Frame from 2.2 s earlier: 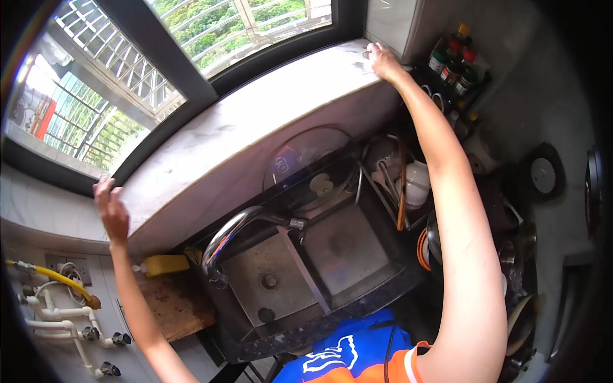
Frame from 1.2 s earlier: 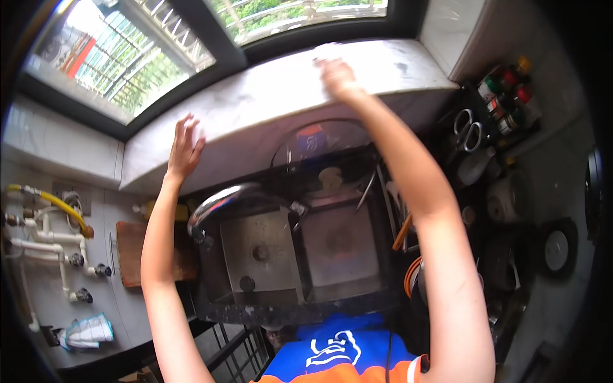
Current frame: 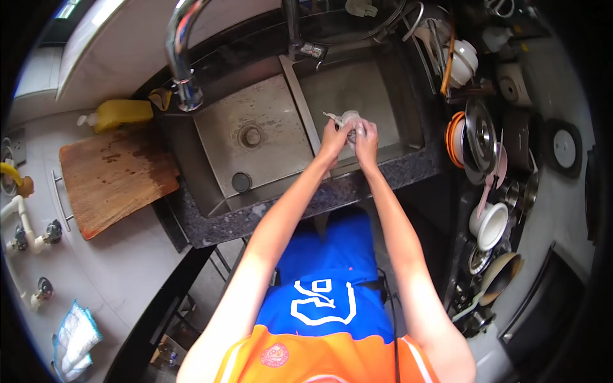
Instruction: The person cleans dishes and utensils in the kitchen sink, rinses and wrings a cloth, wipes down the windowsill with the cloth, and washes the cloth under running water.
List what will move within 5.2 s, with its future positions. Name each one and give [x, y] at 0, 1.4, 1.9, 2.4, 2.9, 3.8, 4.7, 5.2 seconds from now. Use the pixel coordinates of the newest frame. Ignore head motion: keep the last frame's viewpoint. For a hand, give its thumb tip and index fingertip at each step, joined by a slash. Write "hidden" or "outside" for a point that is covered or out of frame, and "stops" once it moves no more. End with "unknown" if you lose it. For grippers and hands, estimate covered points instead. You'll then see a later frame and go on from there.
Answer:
white cleaning cloth: [349, 124] [265, 132] [202, 136] [206, 136] [204, 123] [223, 131] [203, 128] [212, 122]
chrome faucet handle: [313, 51] [300, 50] [309, 51] [314, 53] stops
left hand: [351, 122]/[347, 119] [249, 121]/[253, 115] [178, 130]/[196, 120] [197, 118]/[207, 117] [191, 112]/[199, 117] [203, 117]/[216, 121] [195, 124]/[203, 128] [196, 126]/[199, 126]
right hand: [358, 123]/[359, 119] [294, 72]/[291, 68] [298, 73]/[299, 70] [203, 120]/[206, 109] [201, 117]/[206, 113] [211, 111]/[219, 111] [191, 123]/[202, 119] [206, 107]/[209, 103]

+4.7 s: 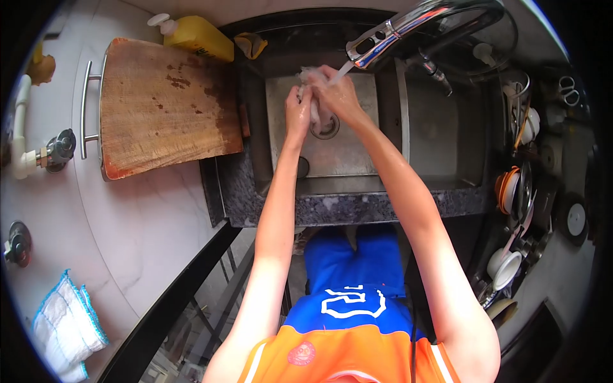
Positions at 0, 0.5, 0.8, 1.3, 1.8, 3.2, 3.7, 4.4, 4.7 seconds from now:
white cleaning cloth: [314, 94] [324, 92] [320, 102] [352, 105] [397, 132] [328, 86] [333, 95] [325, 73] [354, 84]
left hand: [306, 86]/[309, 93] [301, 88]/[300, 91] [306, 103]/[323, 98] [319, 110]/[310, 102] [367, 128]/[357, 118] [327, 58]/[330, 62] [318, 62]/[322, 71] [307, 81]/[305, 63] [343, 70]/[341, 58]
right hand: [308, 82]/[315, 83] [333, 72]/[331, 70] [302, 82]/[306, 72] [375, 86]/[375, 76] [430, 124]/[431, 114] [317, 109]/[319, 103] [335, 108]/[332, 101] [337, 71]/[330, 65] [375, 75]/[371, 78]

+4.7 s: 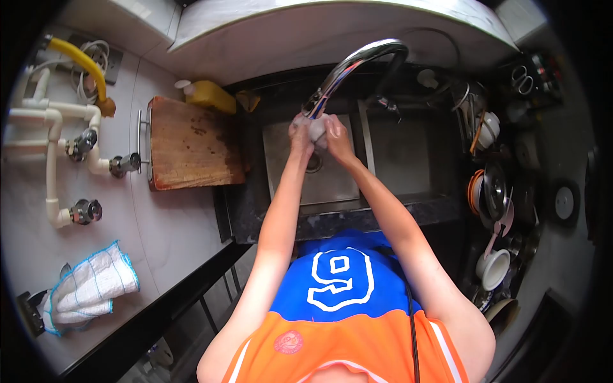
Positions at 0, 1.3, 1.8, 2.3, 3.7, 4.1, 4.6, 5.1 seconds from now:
white cleaning cloth: [317, 128] [314, 172] [323, 172] [390, 177] [497, 128] [497, 120] [540, 48] [490, 31]
left hand: [309, 118]/[308, 110] [305, 138]/[308, 158] [306, 142]/[316, 157] [392, 187]/[398, 158] [495, 149]/[492, 118] [500, 112]/[494, 100] [492, 33]/[483, 24] [447, 7]/outside
right hand: [328, 120]/[327, 122] [311, 180]/[314, 175] [324, 180]/[330, 170] [402, 167]/[390, 166] [515, 123]/[508, 120] [505, 120]/[483, 109] [543, 53]/[542, 47] [490, 25]/[503, 26]

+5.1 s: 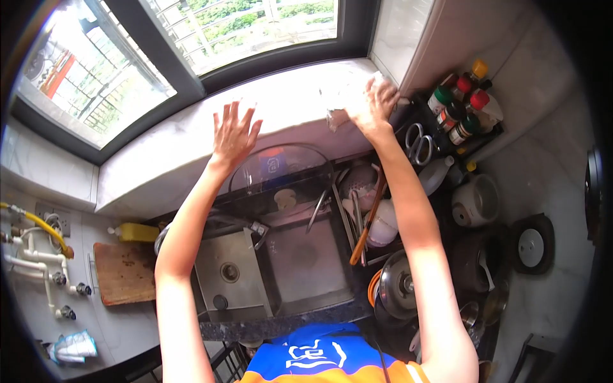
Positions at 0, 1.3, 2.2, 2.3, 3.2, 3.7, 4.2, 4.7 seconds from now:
white cleaning cloth: [352, 101] [360, 87] [309, 88] [268, 99] [345, 87] [190, 144] [192, 143] [164, 154]
right hand: [348, 93]/[376, 79] [357, 82]/[354, 68] [303, 91]/[302, 67] [258, 110]/[253, 85] [338, 86]/[341, 64] [176, 129]/[184, 108] [178, 138]/[177, 123] [157, 156]/[153, 140]

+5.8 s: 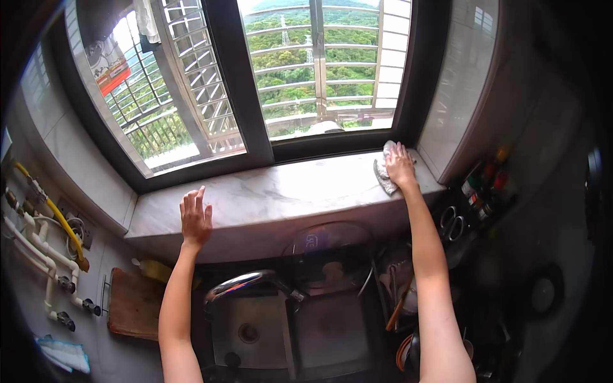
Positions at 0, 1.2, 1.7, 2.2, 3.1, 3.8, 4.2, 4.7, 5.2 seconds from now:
white cleaning cloth: [387, 169] [383, 169] [390, 178] [346, 188] [189, 212] [151, 221] [142, 225] [143, 226] [144, 221]
left hand: [209, 206]/[202, 188] [208, 207]/[206, 192] [209, 206]/[206, 193] [208, 206]/[206, 193] [156, 221]/[155, 212] [127, 225]/[126, 219] [107, 216]/[109, 210] [104, 217]/[106, 212] [109, 215]/[110, 210]
right hand: [388, 156]/[393, 144] [375, 158]/[388, 145] [381, 171]/[389, 153] [334, 184]/[344, 163] [177, 208]/[179, 193] [142, 219]/[141, 204] [136, 228]/[129, 211] [132, 220]/[134, 201] [135, 212]/[136, 197]

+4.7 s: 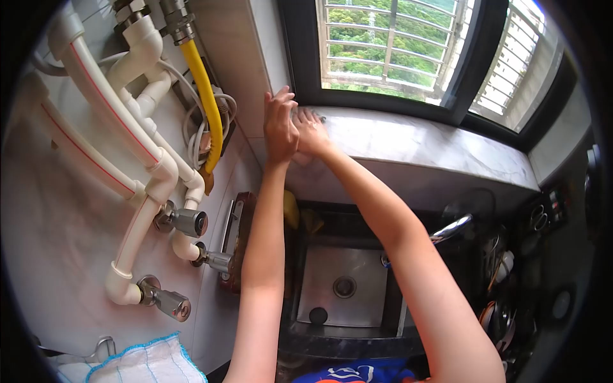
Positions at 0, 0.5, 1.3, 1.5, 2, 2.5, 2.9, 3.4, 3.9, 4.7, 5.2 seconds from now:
white cleaning cloth: [305, 144] [307, 138] [455, 155] [382, 143] [314, 134] [482, 160] [521, 169] [525, 171] [477, 158] [459, 153] [464, 159]
left hand: [284, 112]/[295, 106] [288, 113]/[298, 105] [297, 108]/[303, 103] [298, 111]/[303, 105] [316, 122]/[319, 115] [413, 146]/[414, 138] [423, 147]/[420, 135] [423, 147]/[421, 135] [423, 145]/[420, 135] [424, 145]/[420, 132] [419, 150]/[417, 135]
right hand: [290, 132]/[296, 109] [297, 123]/[298, 106] [449, 142]/[453, 132] [362, 136]/[371, 128] [296, 147]/[294, 120] [482, 150]/[480, 135] [522, 159]/[522, 149] [526, 168]/[525, 157] [478, 148]/[477, 134] [458, 142]/[460, 128] [467, 150]/[469, 143]

